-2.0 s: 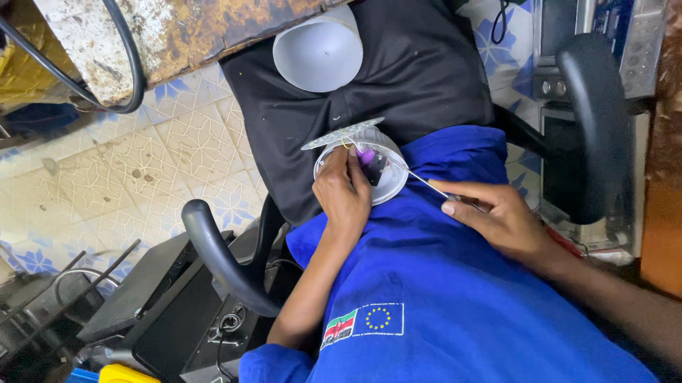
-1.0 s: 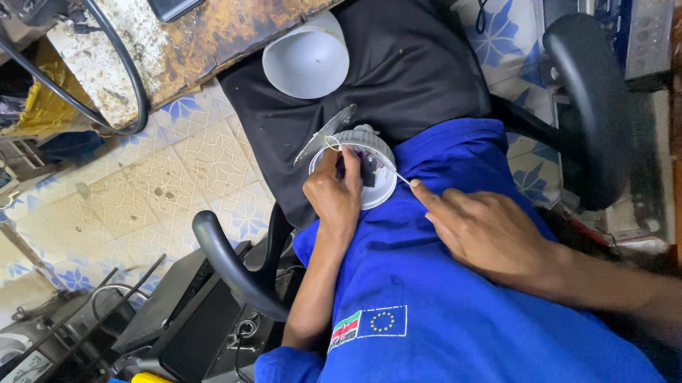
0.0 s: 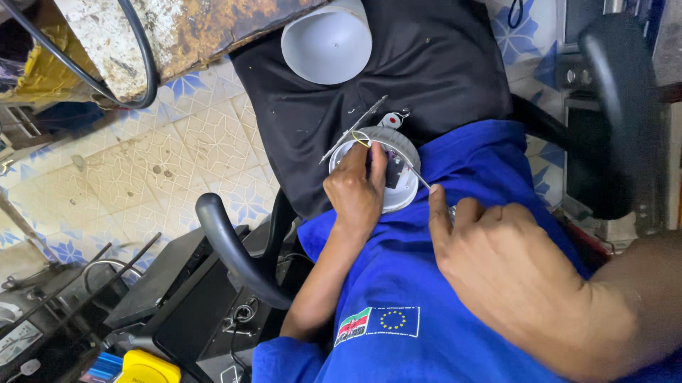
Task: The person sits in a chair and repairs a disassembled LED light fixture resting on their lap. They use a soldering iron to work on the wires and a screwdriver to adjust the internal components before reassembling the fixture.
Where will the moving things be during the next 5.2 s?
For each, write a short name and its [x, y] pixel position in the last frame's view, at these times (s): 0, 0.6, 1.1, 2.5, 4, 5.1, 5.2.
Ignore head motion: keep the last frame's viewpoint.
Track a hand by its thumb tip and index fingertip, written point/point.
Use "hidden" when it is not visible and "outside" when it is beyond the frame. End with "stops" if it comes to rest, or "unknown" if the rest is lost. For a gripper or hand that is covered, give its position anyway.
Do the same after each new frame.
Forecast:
purple-handled screwdriver: [435, 194] [445, 199] [441, 194] [437, 181] [432, 154] [386, 101] [387, 103]
white lamp housing with purple battery: [377, 170] [371, 169] [379, 174] [371, 158] [369, 168] stops
round white LED board: [354, 129] [346, 123] [364, 130] [342, 121] [331, 121] [346, 124] [346, 124]
left hand: [374, 145]/[369, 165] [369, 143]/[363, 159] [383, 148]/[375, 165] [357, 139]/[357, 158] [360, 144]/[365, 153] [354, 153]/[357, 151] [352, 157]/[356, 154]
right hand: [464, 233]/[439, 194] [492, 257]/[451, 200] [471, 232]/[442, 191] [449, 209]/[432, 184] [462, 185]/[440, 156] [398, 165]/[387, 119] [398, 164]/[386, 119]

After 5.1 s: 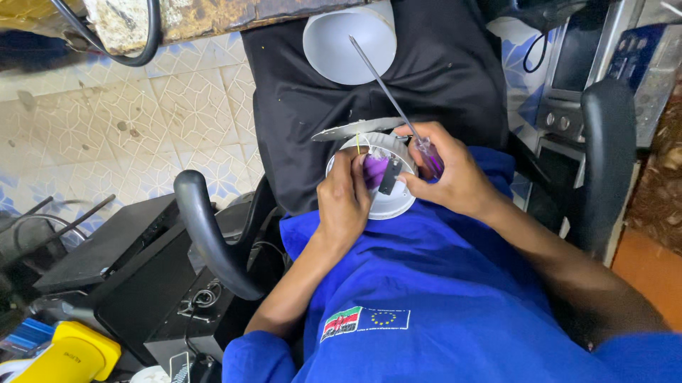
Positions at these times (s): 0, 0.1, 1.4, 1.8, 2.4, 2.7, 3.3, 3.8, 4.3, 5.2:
purple-handled screwdriver: [403, 115] [403, 116] [395, 113] [396, 110] [399, 107] [397, 107] [396, 110] [401, 108] [419, 119] [423, 137]
round white LED board: [358, 129] [358, 129] [350, 133] [341, 139] [335, 143] [330, 140] [340, 142] [319, 138] [323, 165] [319, 171]
left hand: [361, 160]/[364, 158] [357, 162]/[362, 160] [368, 156]/[367, 144] [351, 162]/[350, 163] [343, 170]/[349, 176] [361, 166]/[358, 150] [361, 166]/[373, 159] [331, 169]/[336, 163] [341, 197]/[346, 196] [341, 193]/[348, 198]
right hand: [401, 179]/[399, 132] [402, 179]/[399, 132] [406, 168]/[395, 128] [409, 165]/[396, 125] [410, 162]/[396, 123] [408, 160]/[395, 120] [407, 159]/[394, 118] [412, 159]/[399, 121] [421, 171]/[414, 136] [415, 180]/[409, 152]

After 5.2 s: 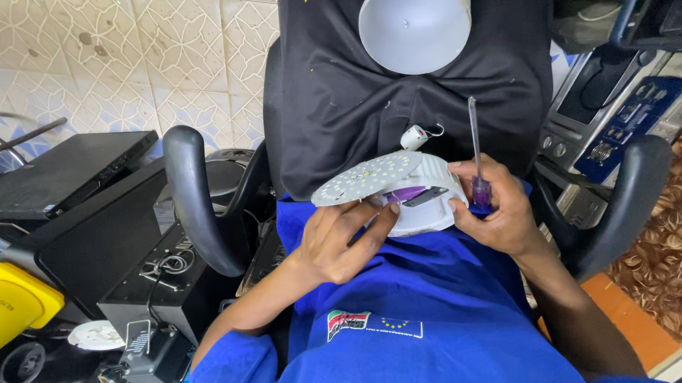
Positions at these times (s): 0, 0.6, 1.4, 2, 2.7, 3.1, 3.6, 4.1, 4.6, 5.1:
purple-handled screwdriver: [477, 157] [479, 157] [515, 123] [504, 141] [563, 20] [564, 16] [565, 10] stops
white lamp housing with purple battery: [418, 196] [423, 192] [417, 190] [410, 216] [412, 217] [410, 216] [405, 230] [411, 225] stops
round white LED board: [367, 177] [367, 170] [382, 158] [377, 194] [376, 192] [376, 190] [380, 210] [379, 202] [385, 197] [385, 193]
left hand: [387, 208]/[394, 215] [405, 194]/[418, 186] [355, 181]/[367, 183] [391, 191]/[395, 172] stops
right hand: [450, 198]/[453, 167] [452, 196]/[456, 163] [457, 188]/[470, 153] [447, 214]/[458, 182] [551, 44]/outside [512, 38]/[552, 16] [417, 207]/[430, 195] [416, 209]/[422, 203] [402, 207]/[423, 201] [422, 192]/[423, 206]

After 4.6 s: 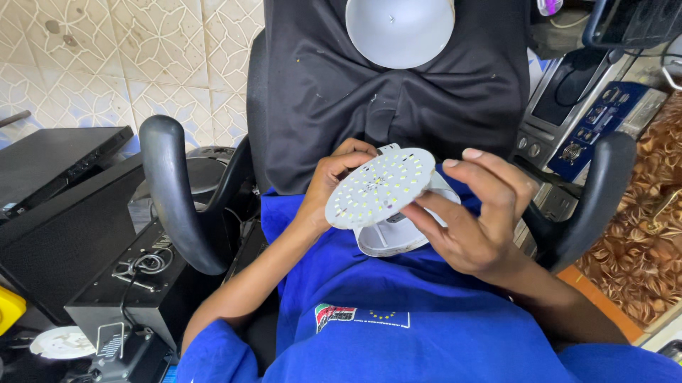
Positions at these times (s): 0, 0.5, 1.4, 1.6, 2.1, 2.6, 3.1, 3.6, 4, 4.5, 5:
white lamp housing with purple battery: [403, 215] [403, 213] [395, 219] [394, 218] [393, 204] [409, 195] [406, 204] [410, 208] [437, 196] [482, 205] [468, 202]
round white LED board: [380, 187] [381, 183] [404, 181] [402, 178] [403, 150] [429, 145] [423, 160] [433, 167] [478, 149] [505, 146] [485, 133]
left hand: [382, 185]/[386, 168] [383, 188]/[386, 170] [387, 183]/[387, 174] [384, 177]/[385, 174] [361, 144]/[379, 140] [387, 153]/[402, 147] [377, 161]/[393, 156] [388, 167]/[402, 155] [441, 176]/[434, 145] [491, 221]/[503, 182] [432, 226]/[425, 189]
right hand: [397, 197]/[419, 191] [417, 182]/[418, 196] [429, 192]/[426, 205] [426, 198]/[418, 202] [414, 187]/[419, 188] [425, 173]/[427, 169] [438, 179]/[432, 190] [439, 181]/[437, 194] [452, 177]/[457, 178] [495, 189]/[485, 173] [465, 189]/[465, 171]

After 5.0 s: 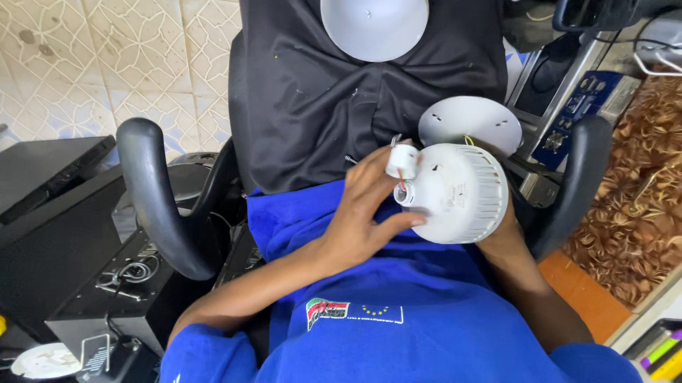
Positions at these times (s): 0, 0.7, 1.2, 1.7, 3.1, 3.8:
white lamp housing with purple battery: [456, 194] [461, 191] [455, 192] [444, 191] [368, 159] [366, 155]
round white LED board: [470, 127] [461, 123] [455, 126] [444, 132] [410, 130] [416, 128]
left hand: [420, 216]/[412, 181] [431, 227]/[425, 192] [419, 215]/[417, 206] [421, 235]/[414, 241] [325, 128]/[329, 118] [328, 128]/[345, 129]
right hand: [453, 183]/[452, 165] [458, 186]/[452, 171] [449, 183]/[450, 166] [439, 180]/[440, 160] [382, 209]/[363, 181] [439, 104]/[441, 70]

